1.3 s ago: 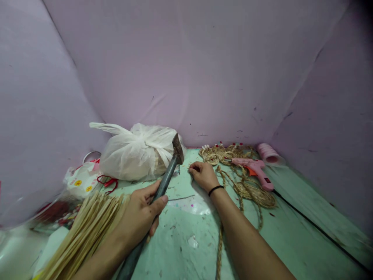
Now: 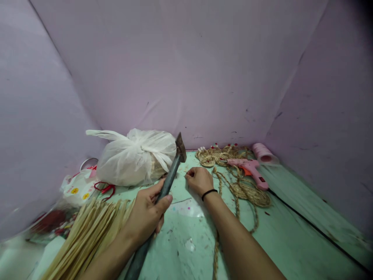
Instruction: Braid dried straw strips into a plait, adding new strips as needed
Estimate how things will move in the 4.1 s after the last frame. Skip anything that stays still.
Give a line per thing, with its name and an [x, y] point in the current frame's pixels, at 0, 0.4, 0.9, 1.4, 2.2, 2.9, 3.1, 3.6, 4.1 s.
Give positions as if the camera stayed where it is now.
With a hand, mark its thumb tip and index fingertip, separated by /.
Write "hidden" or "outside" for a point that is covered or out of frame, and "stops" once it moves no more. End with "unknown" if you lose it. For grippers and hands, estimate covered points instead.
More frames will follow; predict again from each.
left hand: [176, 197]/[173, 182] [175, 197]/[172, 182] [179, 201]/[177, 186] [177, 198]/[175, 183] [175, 201]/[176, 186] [174, 202]/[176, 189] [176, 201]/[176, 189] [178, 198]/[179, 190] [177, 196]/[177, 185]

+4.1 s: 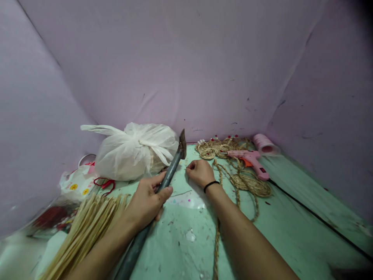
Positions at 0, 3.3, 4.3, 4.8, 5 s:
hammer with dark handle: [159, 194] hidden outside hidden hidden
clear plastic cup of colored pins: [57, 212] hidden [108, 183] stops
right hand: [189, 170]/[188, 171] [162, 176]/[167, 181] [161, 184]/[164, 189] [217, 174]/[220, 180] [230, 229]/[231, 238]

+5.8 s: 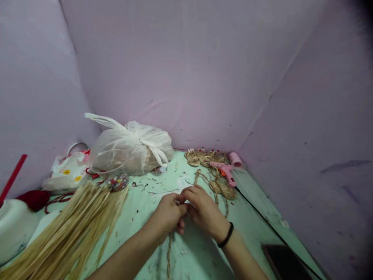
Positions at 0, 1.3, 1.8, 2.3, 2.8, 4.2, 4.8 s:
braided straw plait: [177, 214] [178, 176] [167, 163] [170, 184] [172, 187] [176, 188] [179, 182]
left hand: [190, 204]/[189, 203] [166, 171]/[165, 178] [149, 162]/[159, 159] [165, 191]/[171, 195] [166, 186]/[170, 188] [171, 179]/[166, 182] [183, 194]/[183, 191]
right hand: [189, 205]/[180, 204] [195, 168]/[191, 156] [177, 169]/[178, 175] [168, 179]/[168, 189] [172, 189]/[176, 191] [172, 183]/[168, 188] [178, 172]/[182, 179]

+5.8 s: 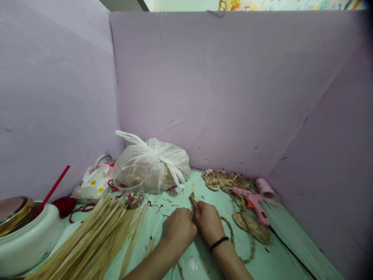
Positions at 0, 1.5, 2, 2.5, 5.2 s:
braided straw plait: [193, 205] [191, 215] [193, 214] [193, 212] [195, 210]
right hand: [197, 204]/[195, 212] [192, 209]/[192, 218] [194, 214]/[193, 216] [193, 213]/[192, 216] [200, 221]/[200, 225]

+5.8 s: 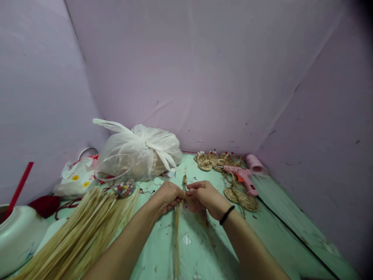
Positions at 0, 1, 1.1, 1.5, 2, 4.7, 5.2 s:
right hand: [190, 194]/[187, 190] [189, 199]/[192, 199] [189, 200]/[191, 199] [188, 201]/[187, 201] [191, 202]/[189, 206] [189, 207]/[186, 210] [188, 195]/[185, 197]

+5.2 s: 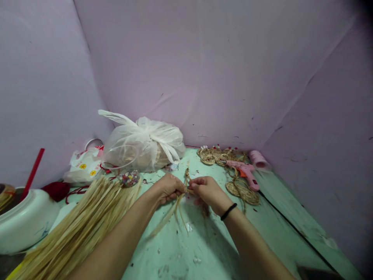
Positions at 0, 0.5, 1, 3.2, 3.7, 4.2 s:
single dried straw strip: hidden hidden hidden [116, 254] outside [228, 247]
left hand: [187, 190]/[182, 191] [182, 195]/[182, 197] [185, 190]/[185, 193] [190, 185]/[192, 187] unknown
right hand: [191, 187]/[187, 188] [189, 194]/[190, 194] [189, 194]/[190, 193] [136, 214]/[137, 222] [138, 243]/[137, 242] [186, 213]/[182, 214]

